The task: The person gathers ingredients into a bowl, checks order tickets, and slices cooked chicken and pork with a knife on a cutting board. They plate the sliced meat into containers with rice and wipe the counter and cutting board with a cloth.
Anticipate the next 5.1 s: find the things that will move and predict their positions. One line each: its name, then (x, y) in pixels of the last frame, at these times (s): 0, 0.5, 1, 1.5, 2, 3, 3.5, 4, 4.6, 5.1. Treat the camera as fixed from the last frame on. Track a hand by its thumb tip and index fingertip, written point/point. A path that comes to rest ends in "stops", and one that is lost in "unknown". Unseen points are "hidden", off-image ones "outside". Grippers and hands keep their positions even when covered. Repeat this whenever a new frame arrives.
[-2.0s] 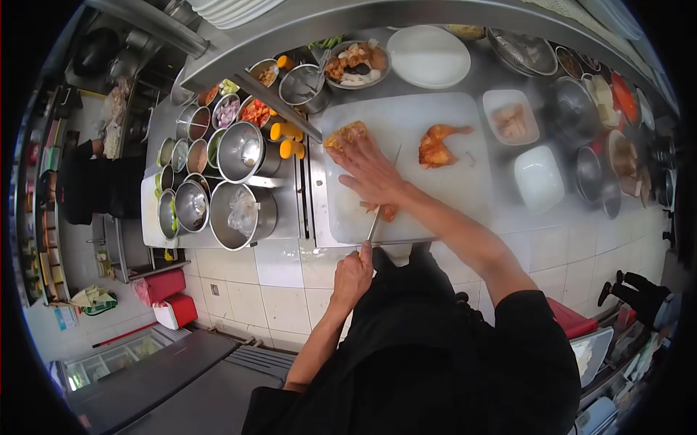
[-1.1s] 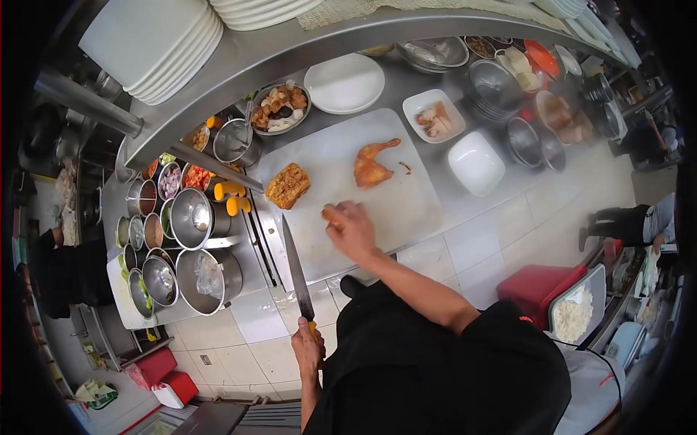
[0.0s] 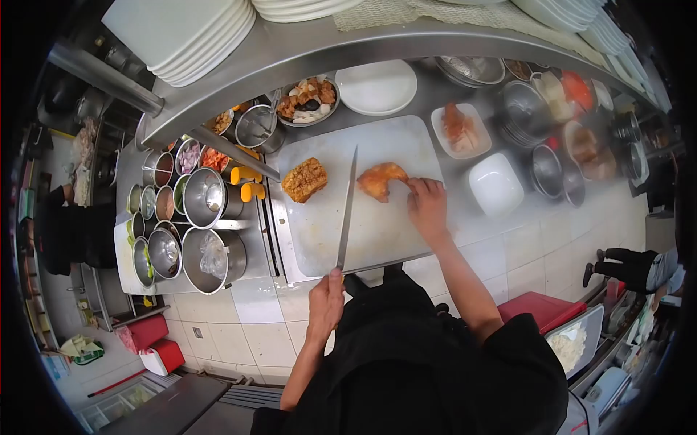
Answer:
yellow-handled chef's knife: (345, 226) (382, 217) (381, 218) (370, 214) (367, 211) (321, 234) (270, 305) (329, 307) (405, 242) (362, 260)
roast chicken leg quarter: (382, 181) (381, 219) (375, 219) (370, 217) (368, 217) (373, 220) (361, 218) (376, 205) (430, 167) (448, 128)
left hand: (334, 269)/(340, 288) (366, 248)/(359, 265) (370, 242)/(359, 261) (353, 241)/(344, 261) (354, 236)/(345, 257) (309, 274)/(314, 292) (267, 345)/(288, 361) (314, 325)/(326, 350) (396, 238)/(394, 272) (338, 281)/(347, 317)
right hand: (414, 197)/(413, 182) (387, 257)/(395, 251) (384, 256)/(393, 252) (378, 227)/(380, 214) (376, 216)/(380, 202) (431, 213)/(421, 208) (377, 266)/(333, 246) (371, 221)/(363, 195) (423, 180)/(435, 149) (433, 141)/(461, 114)

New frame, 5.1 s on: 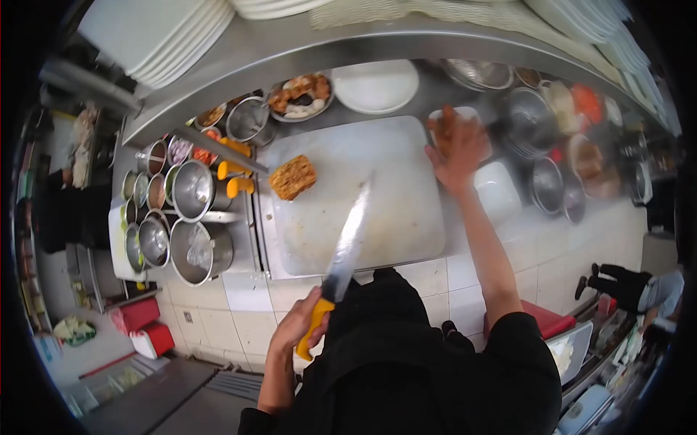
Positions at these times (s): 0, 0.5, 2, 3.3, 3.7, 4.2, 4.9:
yellow-handled chef's knife: (342, 266) (214, 300) (346, 228) (337, 257) (342, 243) (358, 236) (360, 221)
crispy pork belly block: (292, 177) (292, 177) (342, 236) stops
left hand: (316, 286)/(323, 322) (204, 343)/(235, 366) (328, 266)/(329, 278) (326, 293)/(321, 300) (330, 274)/(327, 291) (342, 275)/(339, 284) (342, 265)/(341, 274)
right hand: (428, 146)/(460, 119) (277, 314)/(256, 296) (353, 258)/(353, 239) (355, 255)/(341, 233) (355, 255)/(340, 232) (365, 257)/(360, 244) (361, 258)/(357, 244)

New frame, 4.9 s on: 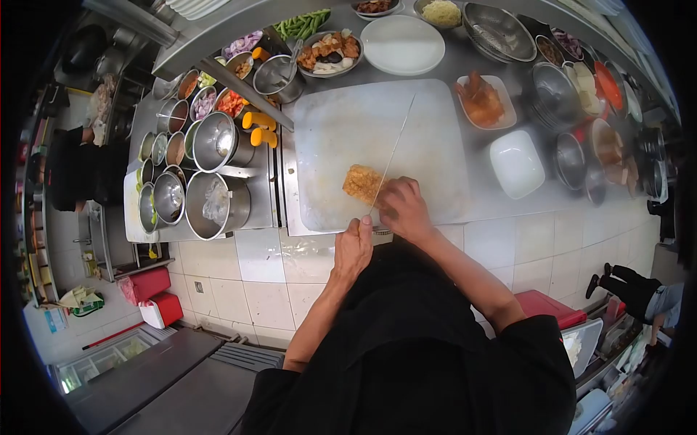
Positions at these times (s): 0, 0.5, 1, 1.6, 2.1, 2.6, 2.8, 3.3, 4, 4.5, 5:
yellow-handled chef's knife: (386, 174) (363, 229) (365, 225) (325, 200) (333, 195) (357, 172) (358, 181) (357, 176) (349, 216) (351, 205) (336, 225)
crispy pork belly block: (367, 186) (367, 182) (367, 184) (363, 183) (359, 186) (353, 185) (353, 183) (355, 184) (356, 182) (351, 184) (364, 184)
left hand: (365, 216)/(363, 230) (349, 263)/(343, 276) (348, 260)/(340, 284) (314, 240)/(317, 266) (321, 238)/(328, 254) (344, 212)/(346, 230) (344, 225)/(345, 240) (345, 216)/(345, 233) (337, 246)/(334, 271) (342, 228)/(341, 253) (320, 257)/(322, 279)
right hand: (385, 211)/(382, 195) (386, 210)/(382, 192) (387, 210)/(383, 193) (376, 213)/(386, 168) (368, 207)/(371, 175) (363, 199)/(355, 187) (363, 197)/(357, 186) (364, 201)/(358, 187) (353, 197)/(342, 180) (348, 196)/(343, 173) (379, 210)/(381, 172)

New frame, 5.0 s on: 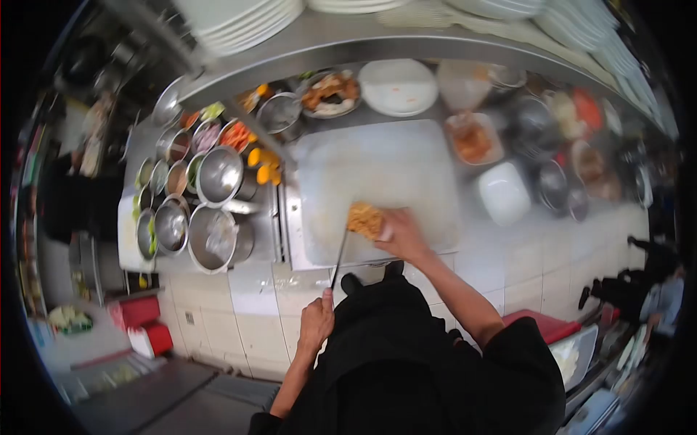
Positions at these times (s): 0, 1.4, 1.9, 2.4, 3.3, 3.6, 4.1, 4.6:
yellow-handled chef's knife: (340, 259) (387, 230) (377, 247) (392, 229) (387, 243) (376, 233) (378, 233) (369, 240)
crispy pork belly block: (366, 221) (331, 193) stops
left hand: (327, 289)/(327, 309) (372, 262)/(360, 284) (361, 279)/(348, 301) (378, 260)/(366, 283) (373, 269)/(362, 291) (362, 264)/(353, 290) (364, 260)/(354, 284) (355, 271)/(346, 294)
right hand: (380, 244)/(382, 209) (402, 227)/(408, 208) (400, 224)/(405, 207) (405, 230)/(415, 208) (403, 228)/(409, 209) (397, 218)/(404, 197) (396, 218)/(399, 201) (396, 223)/(406, 197)

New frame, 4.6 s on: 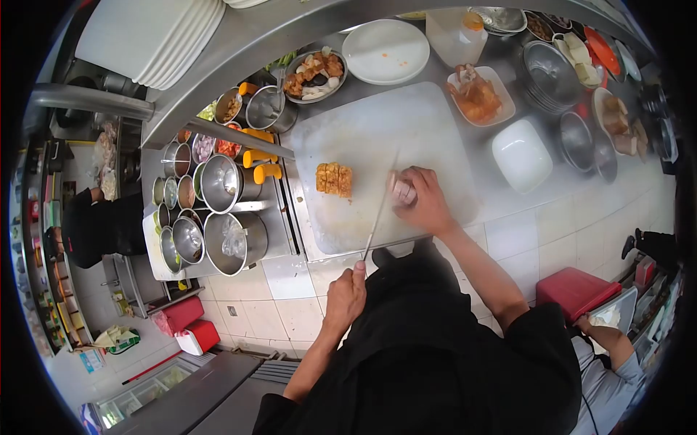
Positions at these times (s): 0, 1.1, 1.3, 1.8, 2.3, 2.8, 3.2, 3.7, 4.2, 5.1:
yellow-handled chef's knife: (374, 226) (331, 226) (324, 235) (327, 239) (372, 220) (373, 226) (376, 217) (371, 249) (367, 230) (363, 229)
pale pork belly strip: (403, 191) (441, 147) stops
pale pork belly strip: hidden hidden (350, 182) (385, 190) (383, 206) (381, 207) (382, 202) stops
left hand: (360, 262)/(357, 284) (320, 265)/(328, 286) (314, 274)/(323, 294) (317, 277)/(326, 296) (361, 254)/(361, 275) (365, 259)/(362, 279) (363, 255)/(362, 276) (357, 284)/(351, 305) (355, 268)/(355, 289) (349, 265)/(347, 287)
right hand: (401, 204)/(407, 175) (373, 204)/(366, 181) (358, 209)/(354, 186) (381, 210)/(369, 185) (388, 219)/(390, 197) (386, 220)/(385, 198) (392, 220)/(396, 197) (394, 217)/(395, 199) (393, 210)/(397, 187) (380, 206)/(380, 186)

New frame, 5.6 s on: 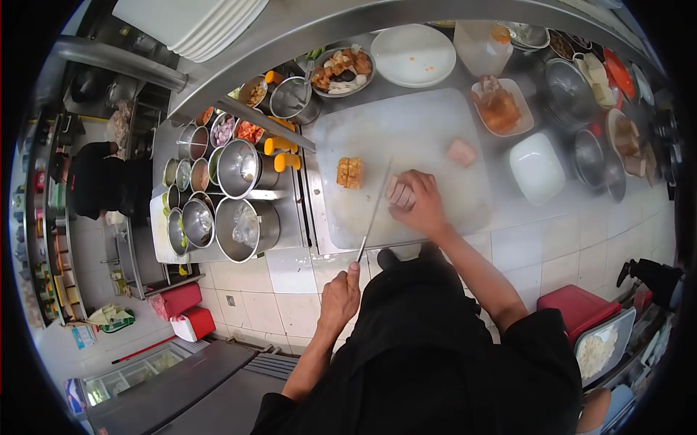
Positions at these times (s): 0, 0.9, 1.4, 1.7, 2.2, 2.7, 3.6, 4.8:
yellow-handled chef's knife: (369, 228) (365, 232) (333, 238) (338, 241) (387, 213) (385, 225) (389, 230) (373, 234)
pale pork belly strip: (401, 194) (443, 195) (456, 187) stops
pale pork belly strip: hidden hidden (370, 178) (388, 203) (391, 212) stops
left hand: (356, 263)/(351, 287) (347, 270)/(350, 290) (321, 274)/(329, 297) (327, 278)/(333, 299) (373, 245)/(370, 270) (371, 258)/(367, 281) (373, 271)/(368, 283) (358, 269)/(353, 294)
right hand: (397, 206)/(404, 179) (412, 200)/(418, 170) (362, 193)/(371, 167) (390, 211)/(386, 184) (397, 226)/(401, 200) (397, 223)/(399, 199) (402, 223)/(406, 202) (389, 218)/(395, 190)

